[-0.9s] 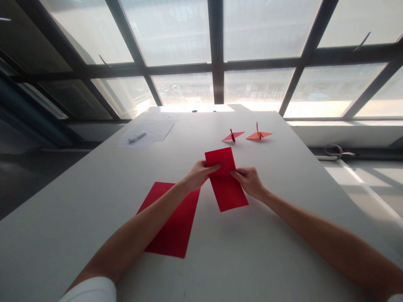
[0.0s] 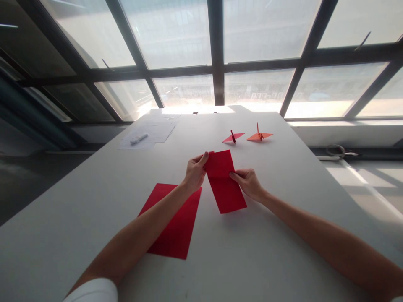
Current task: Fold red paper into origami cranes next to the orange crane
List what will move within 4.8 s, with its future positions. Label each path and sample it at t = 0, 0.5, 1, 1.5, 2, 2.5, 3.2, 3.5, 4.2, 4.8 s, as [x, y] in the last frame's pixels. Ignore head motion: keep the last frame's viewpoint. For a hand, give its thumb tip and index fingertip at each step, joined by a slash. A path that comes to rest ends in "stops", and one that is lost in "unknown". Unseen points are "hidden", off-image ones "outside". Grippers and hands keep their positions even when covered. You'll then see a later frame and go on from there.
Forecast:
creased red square paper: [225, 181] [226, 178] [228, 174] [231, 168] [235, 163] [237, 161] [229, 169] [227, 170] [229, 196] [228, 199]
left hand: [207, 152]/[213, 153] [212, 157]/[220, 159] [221, 166]/[227, 169] [225, 174]/[229, 178] [228, 180]/[230, 184] [229, 181]/[231, 186] [221, 166]/[225, 168] [218, 164]/[222, 167] [230, 182]/[222, 189] [230, 185]/[224, 191]
right hand: [230, 173]/[227, 178] [232, 171]/[228, 175] [234, 168]/[230, 170] [239, 163]/[235, 166] [243, 160]/[238, 161] [245, 158]/[241, 160] [236, 164]/[233, 166] [235, 164]/[230, 168] [228, 176]/[229, 181] [232, 180]/[231, 184]

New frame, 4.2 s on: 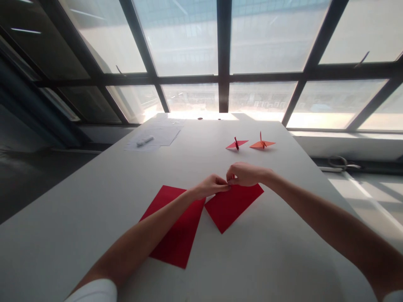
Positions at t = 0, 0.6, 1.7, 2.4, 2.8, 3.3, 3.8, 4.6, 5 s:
creased red square paper: [232, 201] [230, 204] [229, 207] [256, 189] [233, 201] [232, 190] [232, 174] [234, 175] [236, 174]
left hand: [233, 188]/[224, 194] [232, 191]/[227, 197] [233, 192]/[225, 198] [230, 180]/[229, 186] [234, 189]/[222, 195] [229, 180]/[230, 184] [223, 168]/[221, 162] [213, 162]/[224, 166] [220, 168]/[229, 169]
right hand: [230, 182]/[231, 187] [234, 186]/[234, 190] [232, 189]/[232, 191] [261, 172]/[260, 176] [236, 185]/[235, 188] [257, 162]/[260, 165] [240, 169]/[236, 169] [246, 166]/[246, 169] [248, 164]/[248, 166]

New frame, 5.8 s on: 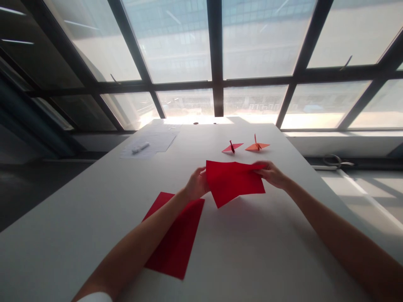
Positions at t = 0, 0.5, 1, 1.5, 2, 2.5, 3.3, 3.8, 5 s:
creased red square paper: [234, 180] [231, 195] [228, 185] [226, 190] [225, 195] [236, 176] [230, 191] [239, 188] [241, 181]
left hand: [209, 167]/[220, 172] [228, 191]/[231, 194] [223, 176]/[228, 181] [218, 171]/[223, 171] [212, 166]/[218, 168] [228, 183]/[231, 186] [220, 176]/[230, 176] [213, 170]/[219, 170] [219, 179]/[220, 177]
right hand: [253, 169]/[250, 168] [250, 160]/[238, 162] [235, 178]/[232, 173] [230, 182]/[227, 180] [229, 188]/[226, 187] [242, 173]/[240, 171] [233, 182]/[231, 179] [244, 172]/[243, 173] [260, 173]/[256, 173]

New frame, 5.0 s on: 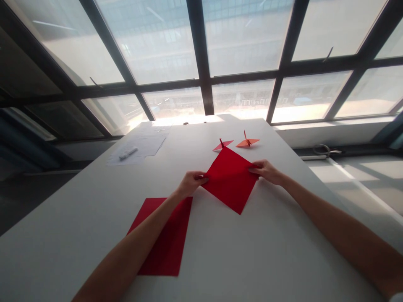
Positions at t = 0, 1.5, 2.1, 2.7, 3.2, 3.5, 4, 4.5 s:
creased red square paper: [231, 179] [210, 177] [210, 176] [210, 175] [210, 175] [210, 175] [210, 174] [214, 179]
left hand: [209, 179]/[210, 176] [214, 175]/[211, 168] [214, 175]/[209, 167] [215, 175]/[210, 167] [215, 175]/[210, 168] [215, 175]/[210, 166] [215, 175]/[210, 167] [206, 169]/[209, 168]
right hand: [249, 169]/[245, 170] [228, 176]/[226, 177] stops

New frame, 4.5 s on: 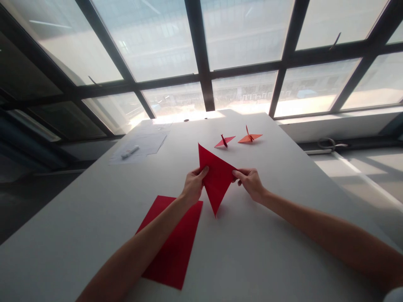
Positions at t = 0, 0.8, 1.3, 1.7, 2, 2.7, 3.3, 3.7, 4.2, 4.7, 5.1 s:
creased red square paper: [217, 176] [214, 185] [213, 187] [214, 188] [215, 188] [215, 186] [218, 175] [220, 172] [224, 165] [227, 162] [229, 160]
left hand: [208, 166]/[210, 165] [198, 161]/[201, 161] [194, 160]/[197, 160] [192, 159]/[194, 159] [190, 159]/[193, 159] [195, 159]/[203, 163] [211, 170]/[216, 173] [215, 175]/[220, 179] [218, 179]/[222, 184] [222, 187]/[224, 192] [222, 190]/[223, 193]
right hand: [233, 172]/[229, 175] [230, 178]/[228, 183] [230, 179]/[227, 185] [230, 179]/[228, 186] [230, 180]/[228, 186] [231, 178]/[227, 182] [234, 172]/[232, 175] [236, 169]/[234, 172] [239, 164]/[238, 167] [243, 161]/[242, 162] [245, 159]/[244, 160]

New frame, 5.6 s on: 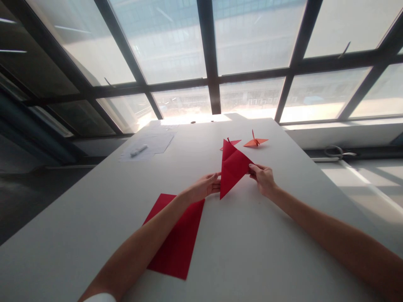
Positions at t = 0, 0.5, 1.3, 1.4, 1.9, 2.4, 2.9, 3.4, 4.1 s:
creased red square paper: [233, 167] [226, 176] [226, 174] [226, 174] [225, 175] [222, 174] [235, 209] stops
left hand: [219, 173]/[229, 176] [219, 172]/[222, 173] [210, 167]/[218, 174] [216, 170]/[219, 173] [216, 171]/[217, 172] [213, 169]/[214, 171] [233, 196]/[231, 196] stops
right hand: [249, 165]/[248, 166] [241, 171]/[239, 175] [242, 171]/[240, 173] [242, 171]/[240, 173] [241, 172]/[239, 175] [242, 181]/[239, 185] [232, 186]/[235, 188] [237, 192]/[234, 193] [256, 189]/[255, 192]

